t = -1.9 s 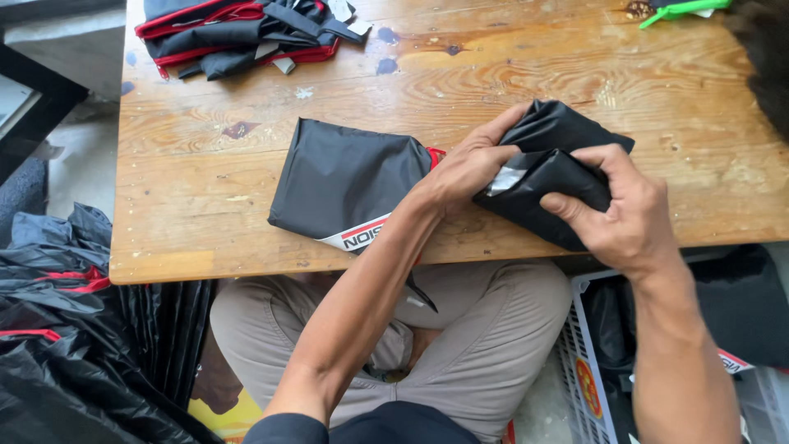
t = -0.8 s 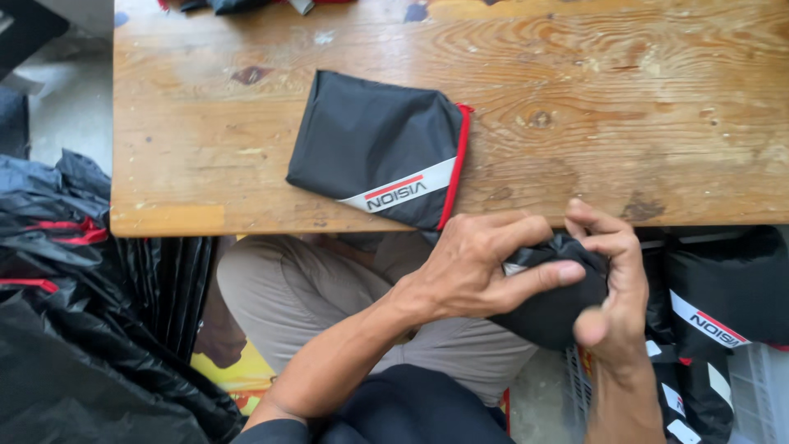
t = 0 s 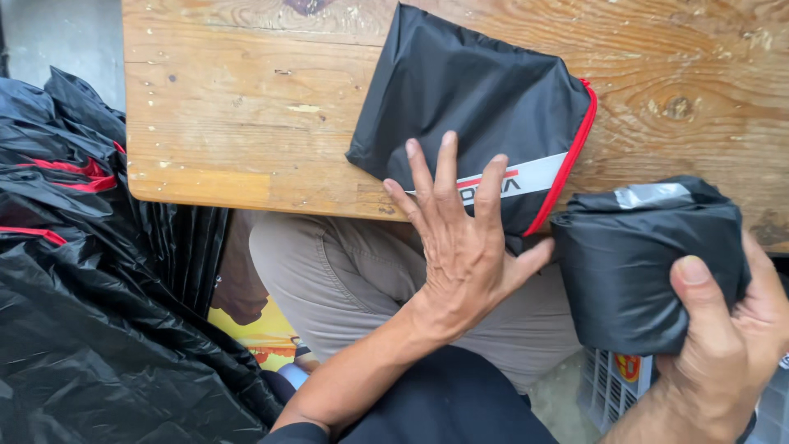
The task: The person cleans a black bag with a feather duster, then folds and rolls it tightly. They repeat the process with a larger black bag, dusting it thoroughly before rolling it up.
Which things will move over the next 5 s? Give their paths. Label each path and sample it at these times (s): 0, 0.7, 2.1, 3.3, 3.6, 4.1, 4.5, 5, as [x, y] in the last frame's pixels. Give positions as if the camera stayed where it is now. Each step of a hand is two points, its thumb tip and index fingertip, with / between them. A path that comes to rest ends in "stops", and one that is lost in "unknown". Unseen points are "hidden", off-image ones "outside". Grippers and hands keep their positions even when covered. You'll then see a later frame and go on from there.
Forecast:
black VISION pouch with red zipper: [475, 117] [466, 137] [450, 186] [497, 174] [482, 181] [530, 166] [533, 181] [580, 159]
folded black fabric bundle: [647, 265] [512, 328] [503, 324] [512, 327] [521, 317] [547, 308] [554, 308] [574, 290]
left hand: [550, 248]/[504, 166] [427, 235]/[417, 229] [429, 304]/[423, 307] [430, 300]/[425, 300] [446, 315]/[440, 311] [467, 292]/[459, 293] [485, 304]/[485, 313] [509, 262]/[513, 254]
right hand: [688, 268]/[719, 222] [559, 308]/[523, 252] [551, 302]/[533, 256] [566, 332]/[600, 292] [576, 302]/[584, 246] [599, 299]/[624, 254] [611, 291]/[626, 258] [639, 281]/[647, 254]

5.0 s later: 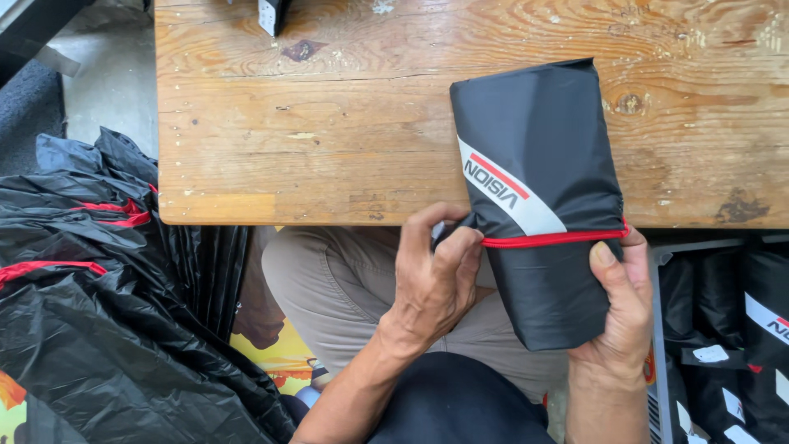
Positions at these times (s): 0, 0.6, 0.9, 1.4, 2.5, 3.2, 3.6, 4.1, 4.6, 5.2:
black VISION pouch with red zipper: [536, 154] [547, 166] [551, 159] [577, 168] [581, 228] [537, 214] [516, 199] [452, 225] [458, 218] [454, 205]
folded black fabric bundle: [550, 274] [565, 293] [567, 284] [568, 289] hidden hidden hidden hidden hidden hidden
left hand: [476, 246]/[474, 236] [504, 262]/[505, 258] [511, 259]/[511, 256] [506, 257]/[508, 263] [608, 357]/[584, 288] [551, 326]/[554, 284] [505, 348]/[554, 285] [444, 270]/[455, 232] [482, 282]/[460, 233] [475, 265]/[454, 224]
right hand: [604, 258]/[613, 234] [621, 267]/[608, 239] [618, 267]/[597, 253] [629, 272]/[630, 264] [658, 349]/[754, 304] [563, 275]/[616, 289] [564, 264]/[600, 221] [478, 346]/[490, 294] [492, 266]/[512, 291] [484, 262]/[521, 219]

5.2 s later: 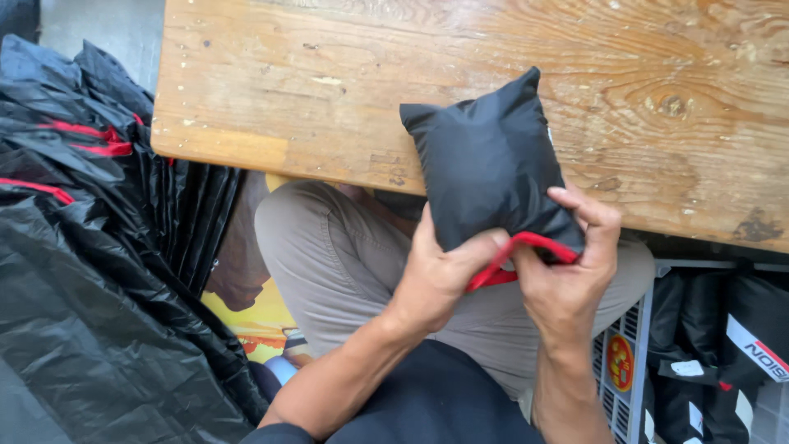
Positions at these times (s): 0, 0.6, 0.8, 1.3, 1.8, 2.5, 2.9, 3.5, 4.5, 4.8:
black VISION pouch with red zipper: [491, 176] [533, 85] [517, 81] [516, 151] [493, 142] [509, 145] [494, 139] [477, 141] [492, 111] [517, 127]
left hand: [507, 241]/[484, 198] [533, 142]/[553, 125] [596, 64]/[595, 25] [562, 123]/[524, 57] [553, 161]/[539, 93] [586, 119]/[569, 63] [577, 122]/[579, 67] [568, 121]/[581, 50] [436, 81]/[368, 13] [532, 221]/[541, 212]
right hand: [511, 241]/[560, 201] [647, 128]/[679, 87] [631, 159]/[607, 155] [602, 158]/[597, 173] [570, 175]/[623, 118] [616, 169]/[633, 146] [638, 222]/[644, 201] [533, 240]/[545, 220] [427, 222]/[478, 109] [528, 220]/[580, 203]

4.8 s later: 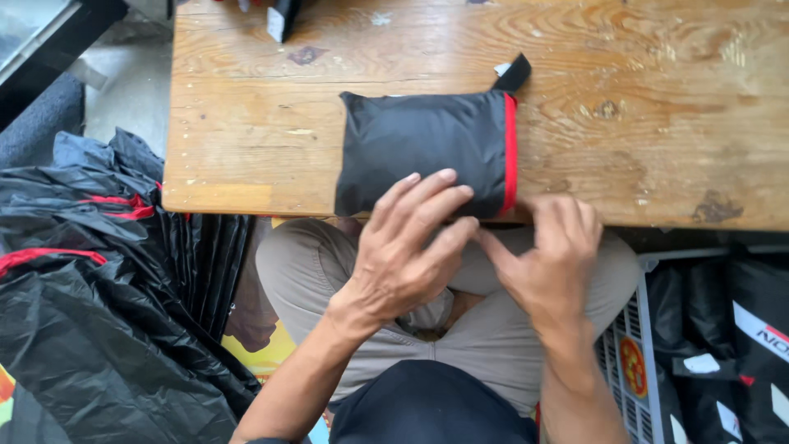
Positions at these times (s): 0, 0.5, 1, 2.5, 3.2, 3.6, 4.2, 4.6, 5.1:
black VISION pouch with red zipper: [427, 155] [441, 147] [470, 148] [444, 107] [432, 103] [440, 102] [410, 111] [513, 104] [654, 94]
left hand: [453, 232]/[464, 222] [485, 224]/[492, 219] [501, 226]/[506, 222] [391, 190]/[381, 166] [418, 65]/[369, 13] [387, 134]/[378, 168] [430, 113]/[429, 52] [519, 126]/[517, 61] [647, 110]/[662, 47]
right hand: [477, 233]/[521, 211] [490, 239]/[492, 233] [519, 234]/[522, 232] [474, 231]/[501, 102] [438, 29]/outside [415, 64]/[403, 44] [454, 46]/[456, 0] [637, 137]/[622, 126] [776, 140]/[748, 138]

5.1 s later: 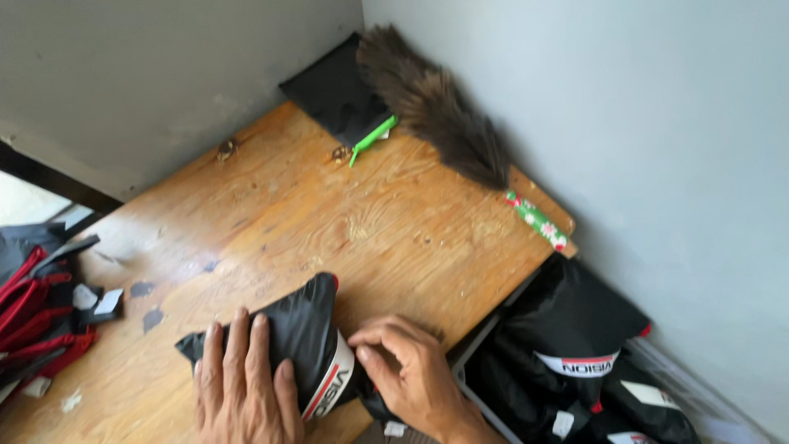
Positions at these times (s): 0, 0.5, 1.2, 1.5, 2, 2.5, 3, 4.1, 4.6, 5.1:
black VISION pouch with red zipper: [281, 355] [277, 365] outside outside outside outside outside outside outside outside
brown feather duster: [450, 123] [450, 123] [210, 435] [252, 333] [274, 317] [243, 364] outside [178, 338] [271, 357] [217, 361]
left hand: [285, 370]/[260, 324] [291, 368]/[255, 328] outside outside outside outside outside outside outside outside
right hand: [361, 353]/[353, 352] [466, 213]/[480, 166] outside [330, 408]/[288, 400] [332, 440]/[305, 421] outside outside outside/[196, 440] outside/[299, 432] outside/[267, 434]

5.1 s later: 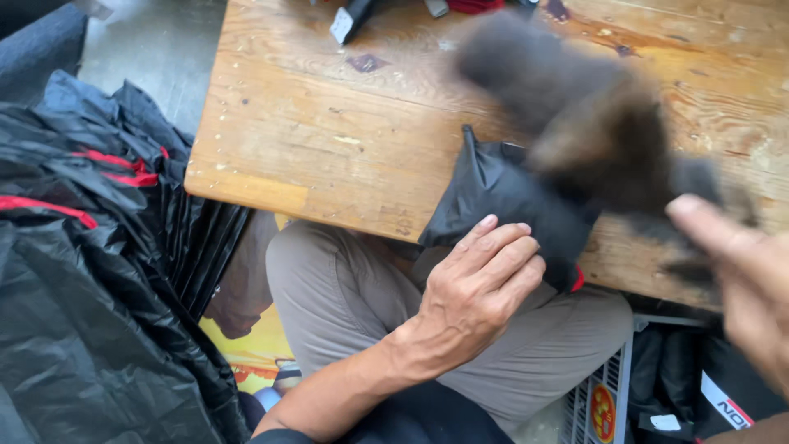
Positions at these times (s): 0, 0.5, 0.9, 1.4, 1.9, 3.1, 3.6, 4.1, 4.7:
black VISION pouch with red zipper: [512, 210] [522, 209] [538, 182] [538, 188] [538, 185] [497, 174] [479, 176] [478, 137] [553, 155]
brown feather duster: [598, 136] [611, 172] [596, 206] [651, 194] [603, 178] [542, 329] [680, 95] [391, 282] [643, 176]
left hand: [517, 272]/[535, 278] [518, 261]/[512, 177] [520, 235]/[502, 154] [512, 249]/[497, 160] [537, 253]/[464, 117] [480, 204]/[384, 116] [469, 219]/[387, 109] [449, 193]/[365, 81] [542, 207]/[513, 115]
right hand: [718, 293]/[665, 235] [684, 309]/[681, 273] [628, 346]/[619, 315] [703, 328]/[703, 294] [671, 308]/[681, 272] outside/[658, 390] [719, 222]/[722, 192] [482, 329]/[457, 298] [622, 297]/[648, 266]

